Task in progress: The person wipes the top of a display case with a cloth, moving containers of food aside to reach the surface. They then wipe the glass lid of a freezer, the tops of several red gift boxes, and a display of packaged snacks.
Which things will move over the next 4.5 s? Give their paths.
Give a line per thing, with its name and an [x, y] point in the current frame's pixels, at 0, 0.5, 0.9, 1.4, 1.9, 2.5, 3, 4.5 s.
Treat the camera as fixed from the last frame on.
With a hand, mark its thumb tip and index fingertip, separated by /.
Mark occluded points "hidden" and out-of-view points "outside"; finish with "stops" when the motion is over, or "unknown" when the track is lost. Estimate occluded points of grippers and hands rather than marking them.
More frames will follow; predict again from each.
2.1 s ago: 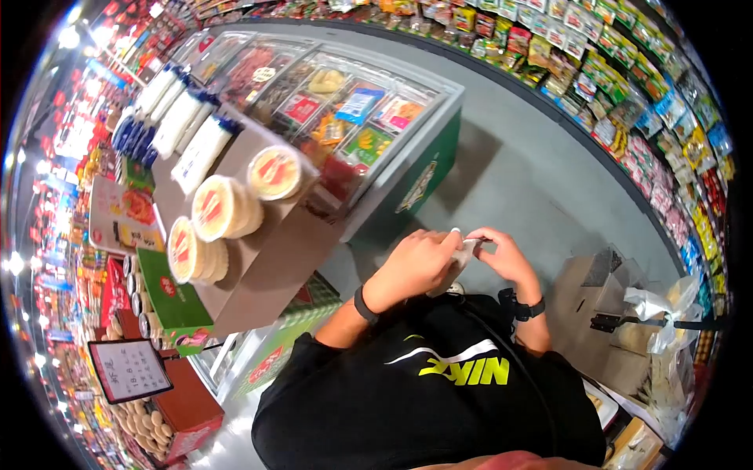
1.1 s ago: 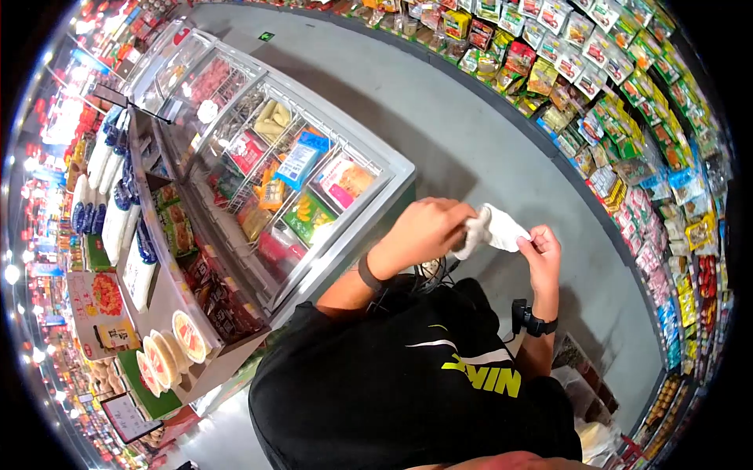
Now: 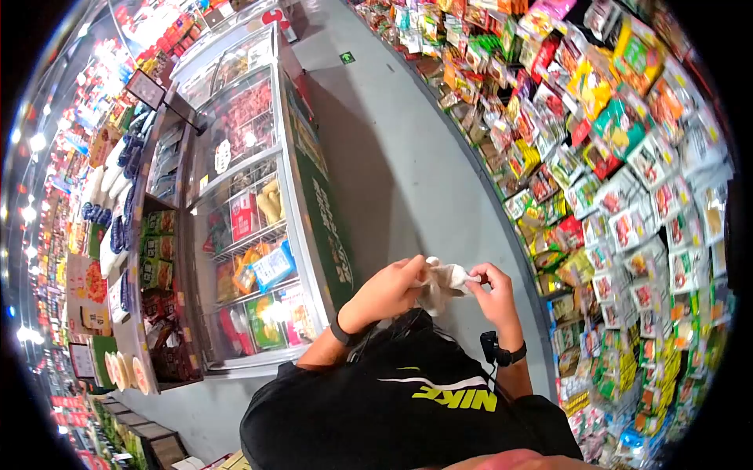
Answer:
white cleaning cloth: [445, 282] [451, 151] [429, 63] [396, 37] [372, 4] outside outside outside
left hand: [417, 289]/[423, 274] [415, 145]/[410, 133] [388, 69]/[387, 63] [364, 41]/[360, 38] [349, 7]/[346, 5] outside outside outside
right hand: [467, 281]/[473, 274] [480, 131]/[482, 126] [460, 48]/[460, 47] [416, 31]/[415, 29] [399, 0]/[399, 1] outside outside outside

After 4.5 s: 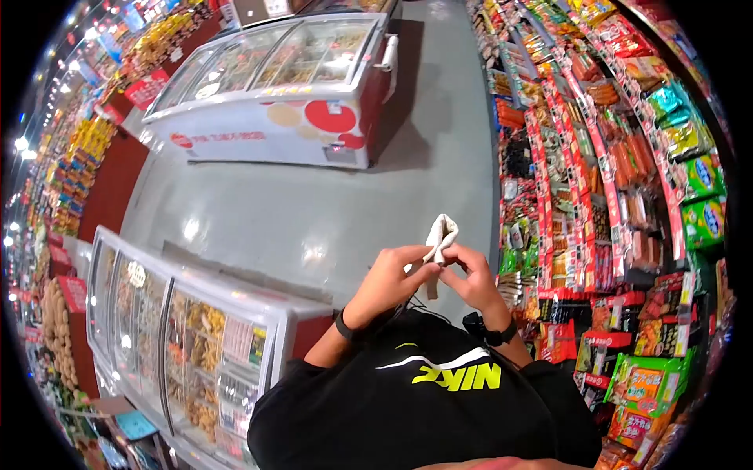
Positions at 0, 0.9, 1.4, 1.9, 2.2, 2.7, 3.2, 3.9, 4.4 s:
white cleaning cloth: [440, 240] [463, 67] [449, 17] [457, 3] outside outside outside outside outside
left hand: [432, 263]/[432, 249] [457, 58]/[468, 51] [441, 7]/[443, 7] outside outside outside outside outside outside
right hand: [438, 269]/[439, 256] [475, 78]/[474, 70] [461, 26]/[462, 24] [465, 11]/[466, 8] outside outside outside outside outside

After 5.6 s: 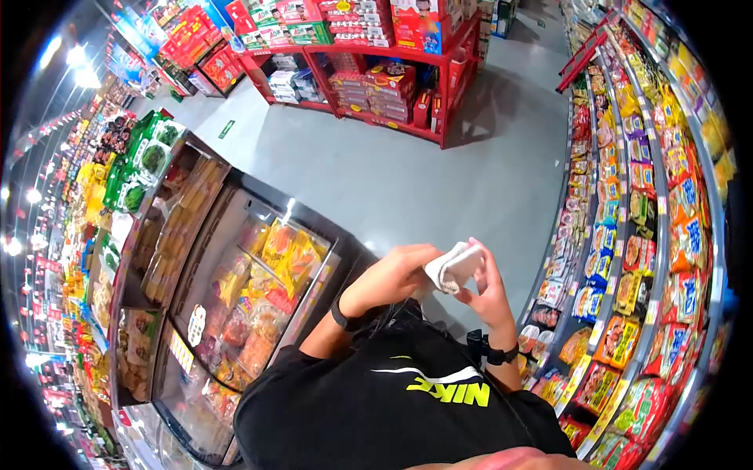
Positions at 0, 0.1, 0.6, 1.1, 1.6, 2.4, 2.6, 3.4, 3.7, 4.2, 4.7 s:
white cleaning cloth: [454, 267] [461, 237] [425, 120] [344, 81] [290, 51] [252, 48] [244, 52] [209, 60] [209, 64] [191, 71] [175, 107]
left hand: [425, 276]/[445, 259] [428, 240]/[450, 223] [400, 113]/[417, 104] [334, 86]/[337, 76] [290, 52]/[283, 43] [244, 52]/[241, 46] [230, 55]/[225, 54] [212, 56]/[205, 59] [208, 61]/[204, 64] [190, 71]/[185, 73] [165, 114]/[166, 115]
right hand: [453, 288]/[469, 239] [454, 257]/[464, 225] [446, 123]/[441, 114] [359, 70]/[347, 80] [299, 56]/[292, 53] [257, 52]/[256, 48] [244, 51]/[246, 50] [216, 60]/[212, 62] [214, 65]/[214, 68] [194, 71]/[195, 79] [179, 98]/[182, 102]

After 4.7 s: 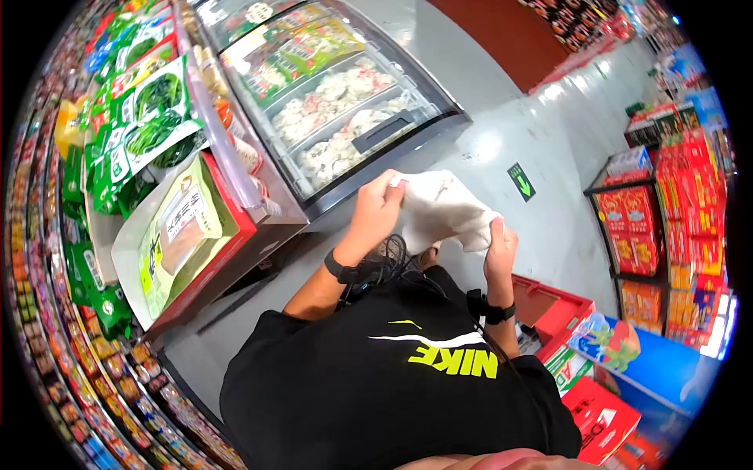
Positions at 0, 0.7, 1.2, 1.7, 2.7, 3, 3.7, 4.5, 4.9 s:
white cleaning cloth: [442, 209] [449, 129] [442, 119] [436, 86] [409, 80] [426, 97] [419, 83] [412, 84] [402, 70]
left hand: [402, 179]/[405, 177] [386, 106]/[381, 106] [402, 97]/[398, 103] [397, 67]/[391, 70] [416, 86]/[410, 74] [431, 107]/[428, 96] [429, 92]/[426, 85] [418, 88]/[405, 71] [412, 73]/[386, 59]
right hand: [495, 215]/[477, 218] [500, 119]/[490, 125] [476, 108]/[469, 115] [475, 73]/[468, 80] [420, 85]/[413, 76] [445, 101]/[436, 94] [433, 84]/[428, 80] [426, 84]/[420, 79] [416, 75]/[404, 66]

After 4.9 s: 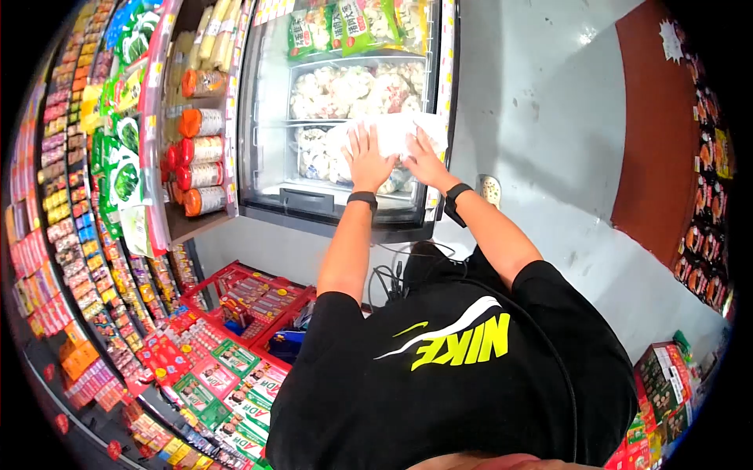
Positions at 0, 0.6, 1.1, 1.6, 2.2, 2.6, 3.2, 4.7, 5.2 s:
white cleaning cloth: [389, 140] [393, 130] [392, 79] [396, 49] [406, 5] outside [398, 92] [385, 149] [494, 266]
right hand: [403, 155]/[408, 130] [415, 151]/[409, 129] [417, 100]/[412, 77] [415, 66]/[415, 46] [425, 19]/[424, 7] outside [428, 83]/[404, 77] [375, 146]/[364, 150] [453, 277]/[456, 272]

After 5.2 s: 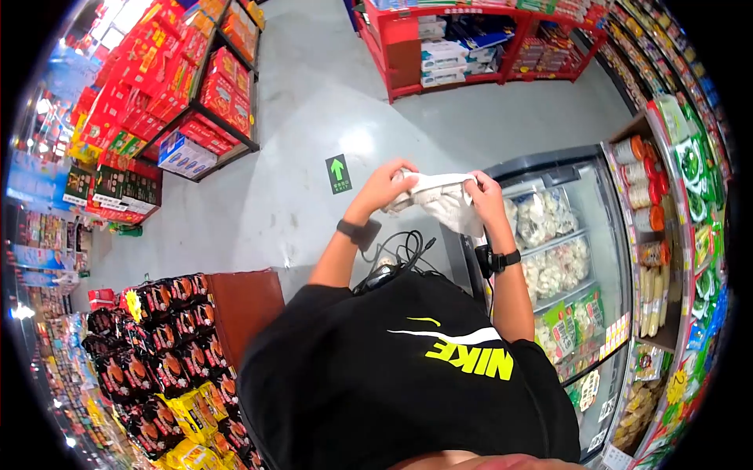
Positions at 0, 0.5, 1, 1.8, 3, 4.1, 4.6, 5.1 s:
white cleaning cloth: [440, 199] [324, 179] [247, 205] [224, 204] [169, 192] [105, 122] [125, 112] [130, 103]
left hand: [416, 178]/[414, 168] [293, 182]/[287, 172] [222, 236]/[219, 229] [198, 227]/[199, 227] [152, 215]/[150, 213] [92, 132]/[93, 132] [120, 132]/[120, 127] [131, 106]/[129, 101]
right hand: [465, 178]/[462, 180] [339, 143]/[341, 157] [247, 172]/[259, 176] [241, 182]/[248, 183] [173, 162]/[177, 165] [116, 95]/[118, 94] [136, 114]/[136, 110] [133, 109]/[133, 100]

